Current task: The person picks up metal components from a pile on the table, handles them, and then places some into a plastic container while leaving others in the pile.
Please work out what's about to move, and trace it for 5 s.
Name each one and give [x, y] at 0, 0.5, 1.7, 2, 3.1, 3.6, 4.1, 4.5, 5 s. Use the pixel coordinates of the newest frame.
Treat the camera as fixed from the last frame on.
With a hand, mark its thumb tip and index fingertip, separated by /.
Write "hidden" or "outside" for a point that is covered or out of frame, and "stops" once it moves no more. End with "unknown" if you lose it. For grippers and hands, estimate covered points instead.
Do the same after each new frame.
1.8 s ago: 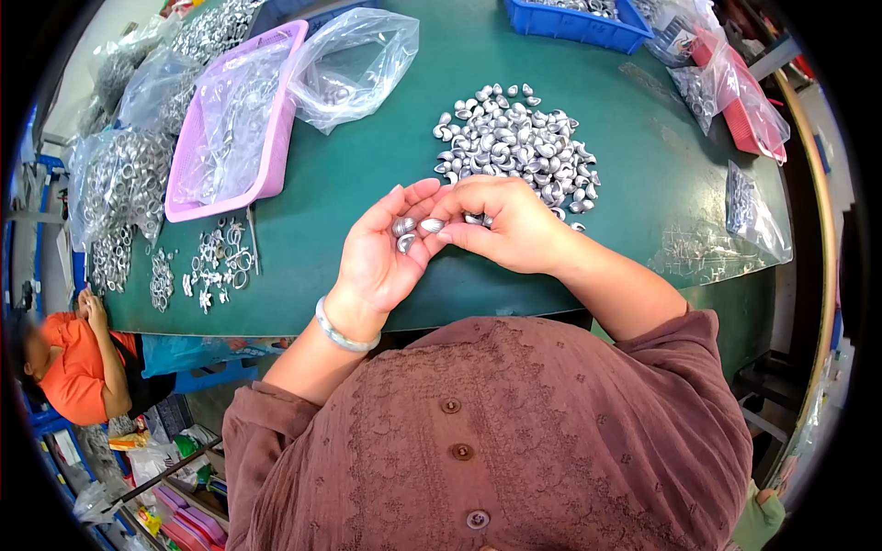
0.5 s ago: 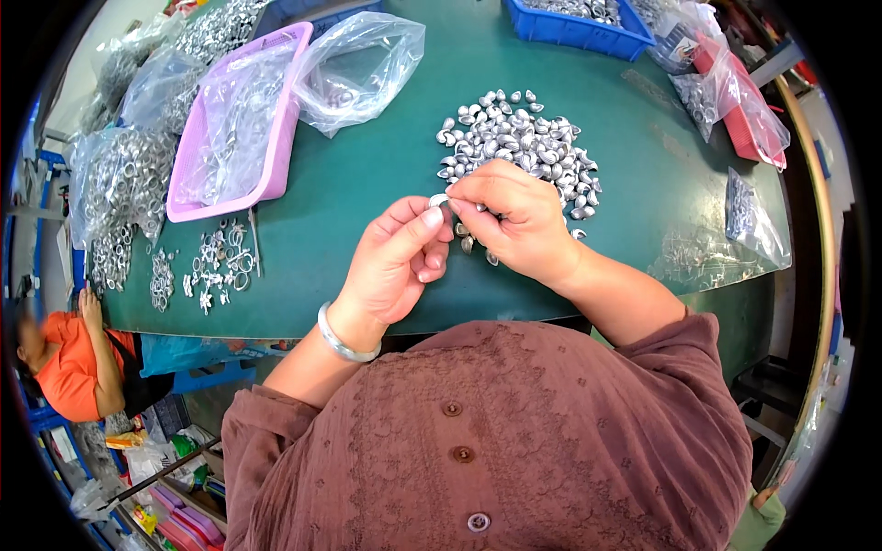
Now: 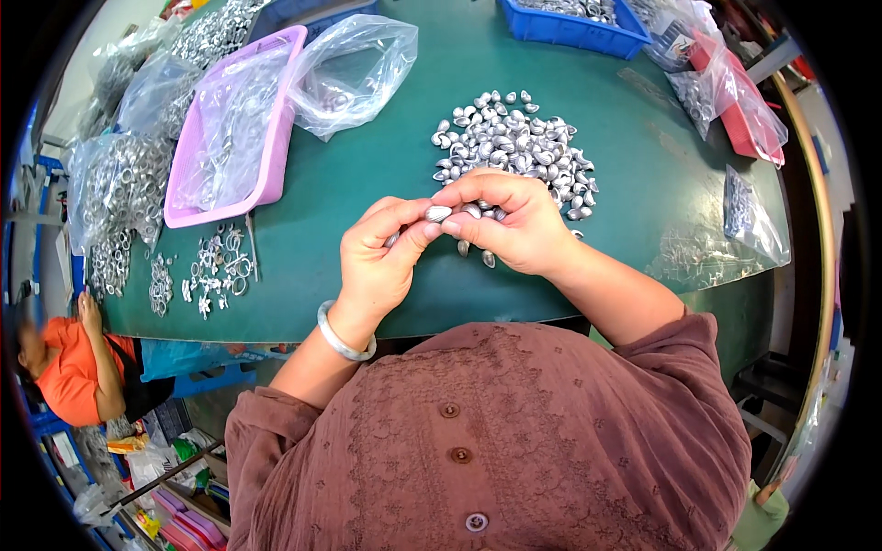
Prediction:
handful of silver shell-shaped metal pieces: [440, 214] [450, 211] [443, 215] [459, 198] [458, 196] [418, 114] [385, 96] [361, 84] [335, 71]
clear plastic bag: [351, 74] [351, 74] [351, 74] [351, 74] [351, 74] [351, 74] [333, 63] [345, 38] [339, 73]
left hand: [433, 224]/[437, 209] [420, 212]/[429, 180] [404, 203]/[431, 192] [423, 219]/[421, 173] [454, 245]/[408, 162] [366, 129]/[384, 127] [351, 112]/[345, 90] [331, 83]/[332, 76] [378, 183]/[380, 157]
right hand: [453, 220]/[441, 207] [459, 218]/[450, 207] [451, 225]/[442, 210] [462, 209]/[454, 190] [463, 208]/[455, 195] [421, 121]/[427, 127] [317, 42]/[327, 37] [399, 94]/[392, 84] [453, 174]/[452, 172]

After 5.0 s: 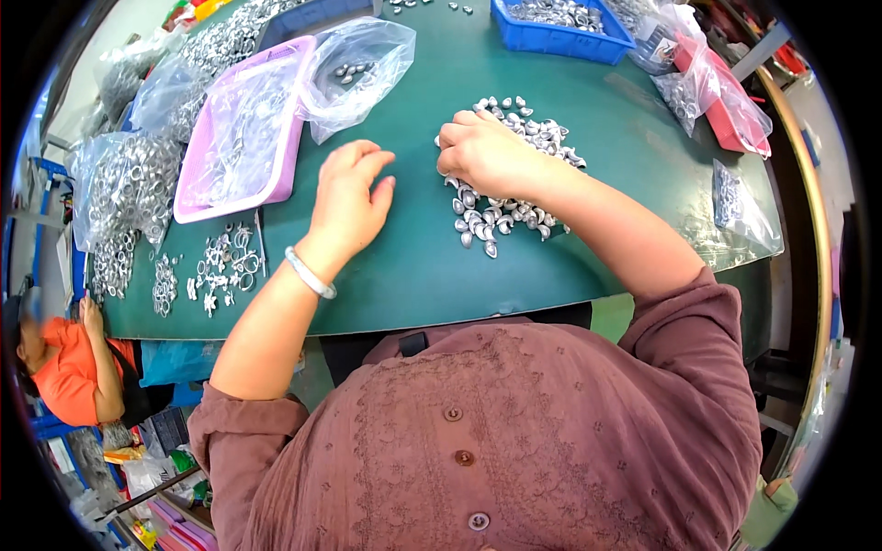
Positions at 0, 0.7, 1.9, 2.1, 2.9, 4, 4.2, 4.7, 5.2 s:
silver shell-shaped metal piece: hidden [418, 196] [419, 197] [419, 193] [424, 198] [437, 167] [438, 165] [435, 173] hidden
left hand: [386, 181]/[389, 156] [417, 208]/[415, 200] [413, 206]/[415, 193] [412, 205]/[414, 193] [422, 210]/[417, 193] unknown
right hand: [456, 174]/[455, 172] [430, 185]/[421, 187] [432, 196]/[425, 191] [433, 200]/[428, 192] [434, 206]/[427, 196] [453, 161]/[445, 162] [450, 164]/[444, 162] [448, 177]/[444, 164] unknown

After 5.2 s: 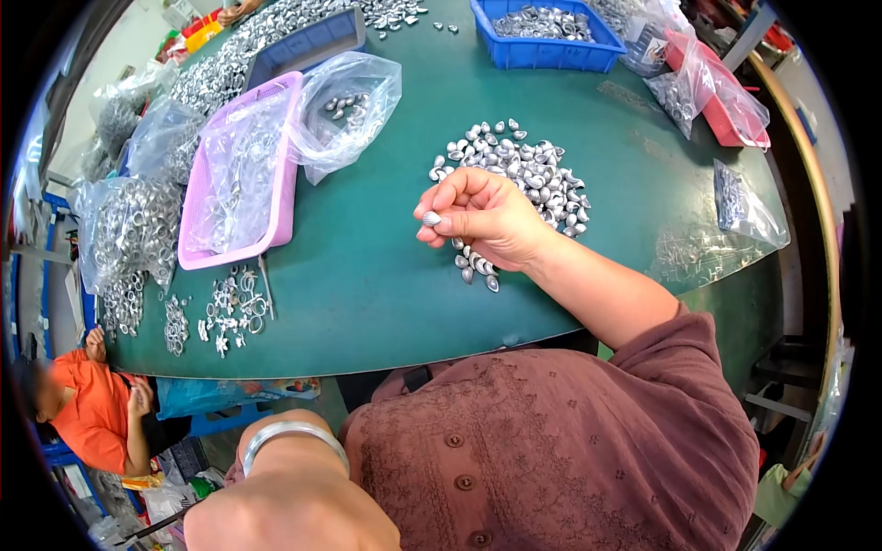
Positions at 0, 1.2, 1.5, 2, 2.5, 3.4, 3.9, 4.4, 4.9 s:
silver shell-shaped metal piece: hidden hidden [418, 258] [421, 257] [415, 256] [399, 246] [396, 250] [389, 258] [393, 279]

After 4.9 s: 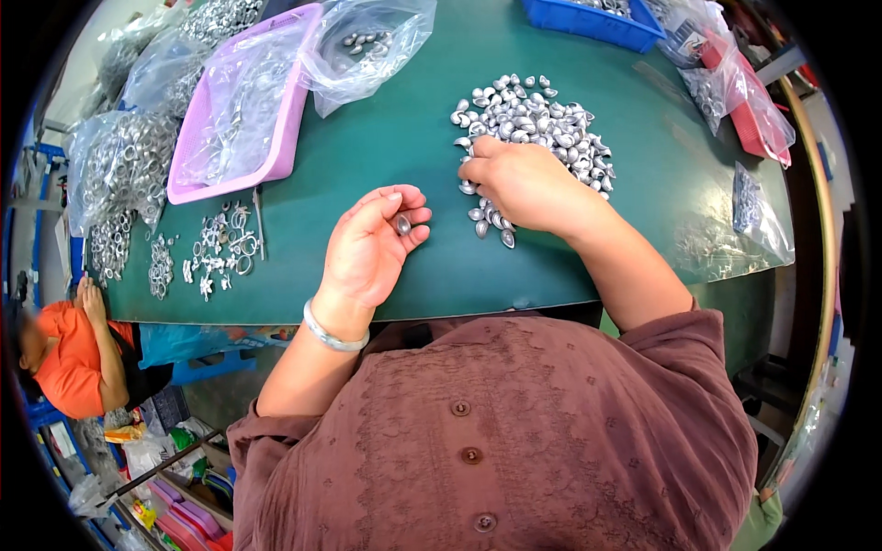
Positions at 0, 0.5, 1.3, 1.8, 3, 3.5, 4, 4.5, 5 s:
left hand: [394, 196]/[408, 191] [418, 203]/[426, 196] [426, 200]/[436, 193] [438, 180]/[440, 169] [427, 166]/[441, 162] [425, 166]/[439, 167] [426, 178]/[441, 162] [431, 178]/[442, 167] [436, 172]/[449, 170]
right hand: [488, 185]/[481, 180] [485, 188]/[470, 178] [462, 174]/[453, 173] [455, 176]/[451, 170] [455, 182]/[446, 178] [456, 178]/[445, 182] [458, 173]/[447, 177] [455, 183]/[444, 186] [453, 179]/[448, 190]

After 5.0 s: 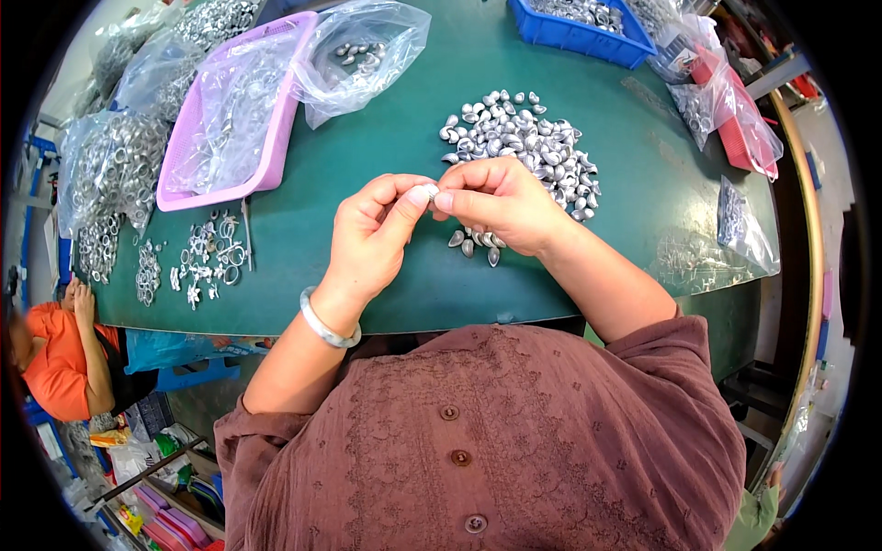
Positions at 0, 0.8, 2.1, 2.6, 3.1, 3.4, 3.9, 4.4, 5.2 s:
silver shell-shaped metal piece: [430, 191] [429, 189] [425, 186] [416, 190] [390, 185] [392, 216] hidden hidden [405, 225]
left hand: [425, 190]/[437, 187] [420, 186]/[437, 188] [414, 181]/[436, 179] [407, 188]/[421, 177] [378, 186]/[407, 176] [385, 194]/[405, 183] [418, 201]/[433, 198] [406, 195]/[423, 195] [399, 190]/[416, 206]
right hand: [441, 197]/[436, 207] [442, 197]/[434, 201] [438, 199]/[428, 198] [441, 203]/[439, 191] [466, 200]/[464, 193] [461, 201]/[460, 196] [444, 195]/[436, 188] [442, 212]/[440, 198] [458, 175]/[447, 164]

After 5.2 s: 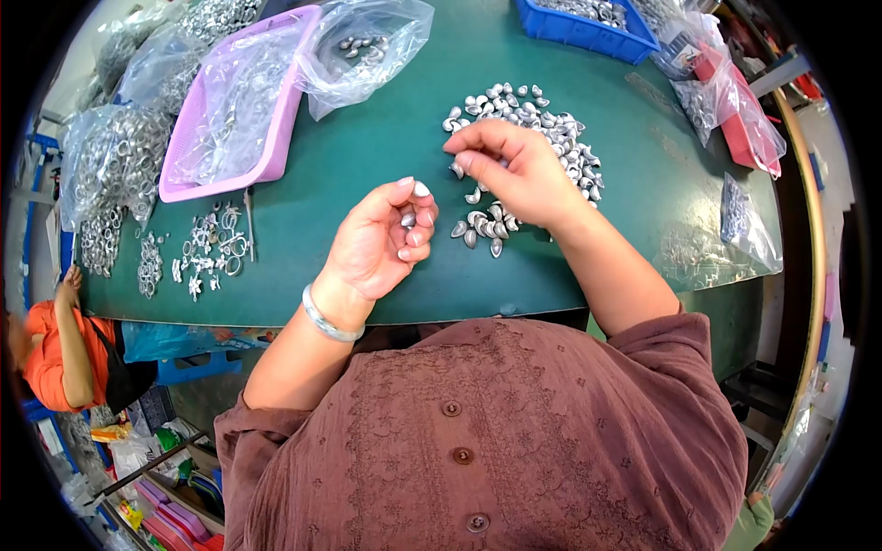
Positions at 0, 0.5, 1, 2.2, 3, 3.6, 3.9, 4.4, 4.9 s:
silver shell-shaped metal piece: [408, 220] [409, 225] [396, 234] hidden hidden [424, 231] [427, 234] hidden hidden
silver shell-shaped metal piece: [420, 189] [414, 210] hidden hidden hidden [423, 206] [426, 209] [421, 210] hidden
silver shell-shaped metal piece: hidden hidden hidden [425, 183] [409, 193] [457, 182] [455, 185] [429, 184] [427, 188]
left hand: [402, 180]/[419, 196] [395, 185]/[420, 194] [409, 192]/[417, 192] [412, 186]/[424, 188] [396, 195]/[415, 189] [400, 178]/[442, 179] [400, 171]/[447, 183] [409, 178]/[430, 191] [405, 180]/[428, 186]
right hand: [461, 166]/[450, 154] [469, 174]/[473, 168] [467, 169]/[466, 167] [439, 196]/[436, 182] [460, 189]/[436, 162] [457, 194]/[424, 139] [457, 195]/[426, 131] [445, 198]/[424, 142] [446, 191]/[432, 173]

